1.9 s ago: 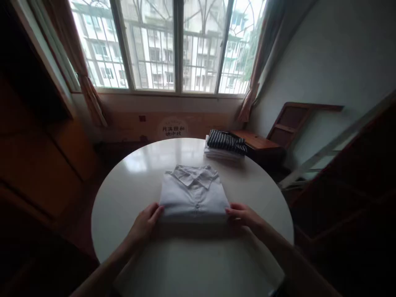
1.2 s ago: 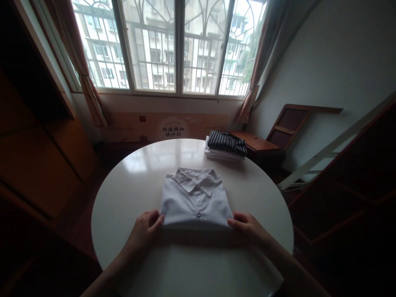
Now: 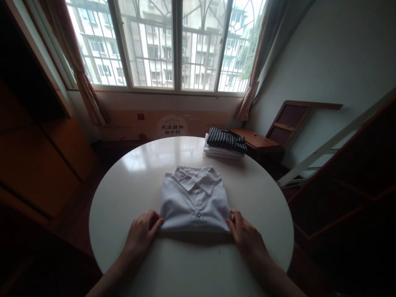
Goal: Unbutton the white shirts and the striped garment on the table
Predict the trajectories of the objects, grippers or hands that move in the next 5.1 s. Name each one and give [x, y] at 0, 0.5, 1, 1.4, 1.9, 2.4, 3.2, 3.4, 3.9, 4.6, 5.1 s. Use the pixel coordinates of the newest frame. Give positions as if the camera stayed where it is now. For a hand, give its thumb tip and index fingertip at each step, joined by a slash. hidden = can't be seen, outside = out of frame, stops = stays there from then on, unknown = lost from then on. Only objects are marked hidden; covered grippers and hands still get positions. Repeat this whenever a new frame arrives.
folded white collared shirt: [195, 200] [196, 201] [196, 200] [197, 199] [197, 198] [196, 199] [196, 202] [196, 207] [194, 201] [184, 192] [179, 192]
left hand: [162, 220]/[159, 225] [163, 212]/[168, 209] [183, 191]/[183, 192] [182, 190]/[183, 182] [180, 166]/[178, 168] [177, 164]/[178, 170] [179, 171]/[180, 173] [181, 172]/[181, 176] [187, 168]/[187, 163] [168, 185]/[168, 175] [158, 178]/[154, 171]
right hand: [228, 220]/[227, 216] [225, 204]/[222, 195] [217, 195]/[210, 185] [215, 192]/[211, 190] [213, 169]/[211, 169] [209, 170]/[209, 173] [210, 175]/[205, 173] [208, 174]/[208, 177] [213, 172]/[214, 174] [213, 176]/[216, 182] [202, 176]/[203, 180]

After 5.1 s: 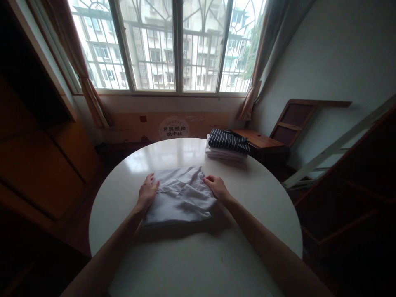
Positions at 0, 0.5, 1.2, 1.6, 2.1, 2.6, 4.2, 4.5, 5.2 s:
left hand: [157, 181]/[154, 174] [155, 181]/[153, 185] [156, 180]/[159, 173] [165, 188]/[162, 179] [169, 189]/[170, 178] [170, 177]/[165, 170] [164, 176]/[158, 172] [165, 176]/[160, 170] [165, 177]/[162, 172]
right hand: [203, 179]/[203, 183] [200, 177]/[201, 183] [203, 178]/[205, 174] [185, 171]/[182, 163] [171, 186]/[174, 177] [172, 182]/[178, 181] [190, 166]/[192, 169] unknown

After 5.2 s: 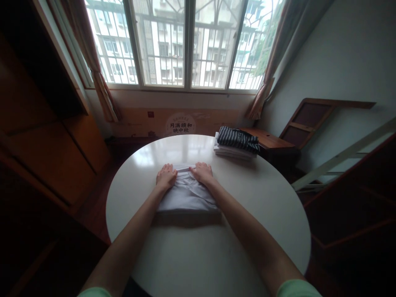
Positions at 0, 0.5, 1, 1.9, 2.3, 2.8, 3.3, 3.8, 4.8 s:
folded white collared shirt: [187, 190] [188, 189] [189, 196] [196, 204] [196, 200] [198, 188] [194, 178] [195, 177] [197, 177]
left hand: [175, 171]/[172, 166] [178, 184]/[173, 175] [184, 198]/[177, 193] [176, 171]/[175, 166] [178, 179]/[173, 180] [172, 182]/[173, 183] [169, 188]/[173, 180] [171, 182]/[170, 183] [171, 187]/[171, 185]
right hand: [189, 169]/[195, 168] [181, 188]/[182, 178] [194, 195]/[189, 183] [226, 180]/[230, 187] [220, 188]/[225, 193] [225, 194]/[228, 199] [219, 181]/[221, 186] [219, 185]/[223, 190] [221, 187]/[224, 190]

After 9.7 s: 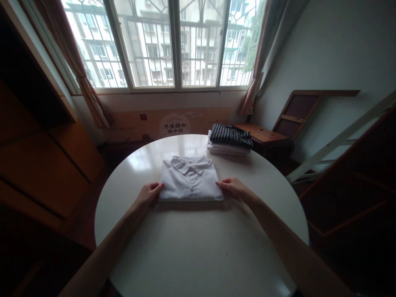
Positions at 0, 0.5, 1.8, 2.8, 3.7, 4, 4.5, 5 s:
folded white collared shirt: [191, 180] [191, 180] [192, 187] [192, 187] [192, 187] [191, 196] [192, 201] [192, 202]
left hand: [166, 185]/[161, 194] [167, 185]/[164, 192] [167, 168]/[164, 170] [174, 163]/[174, 165] [171, 162]/[171, 162] [181, 167]/[176, 169] [175, 175]/[170, 169] [171, 175]/[170, 171]
right hand: [215, 183]/[218, 189] [215, 186]/[220, 190] [217, 168]/[219, 173] [214, 165]/[213, 167] [214, 165]/[215, 164] [208, 170]/[211, 169] [221, 162]/[220, 160] [220, 153]/[218, 155]

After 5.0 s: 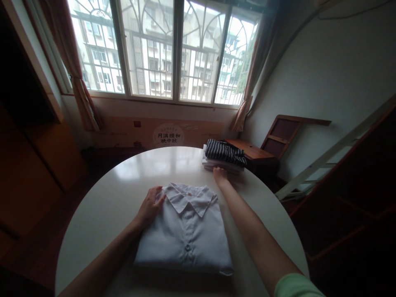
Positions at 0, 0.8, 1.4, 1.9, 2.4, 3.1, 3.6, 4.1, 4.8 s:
folded white collared shirt: [186, 229] [195, 241] [164, 224] [165, 228] [168, 226] [226, 167] [230, 178] [230, 182] [227, 184]
stack of folded striped and white clothes: [224, 155] [224, 161] [229, 180] [234, 214] stops
left hand: [164, 195]/[163, 189] [170, 204]/[174, 201] [141, 192]/[153, 189] unknown
right hand: [216, 171]/[214, 172] [213, 176]/[214, 177] [215, 204]/[210, 203] [211, 218]/[195, 221] [198, 241]/[193, 226] [254, 172]/[243, 167] [254, 179]/[249, 179] [256, 183]/[255, 185] [248, 186]/[250, 183]

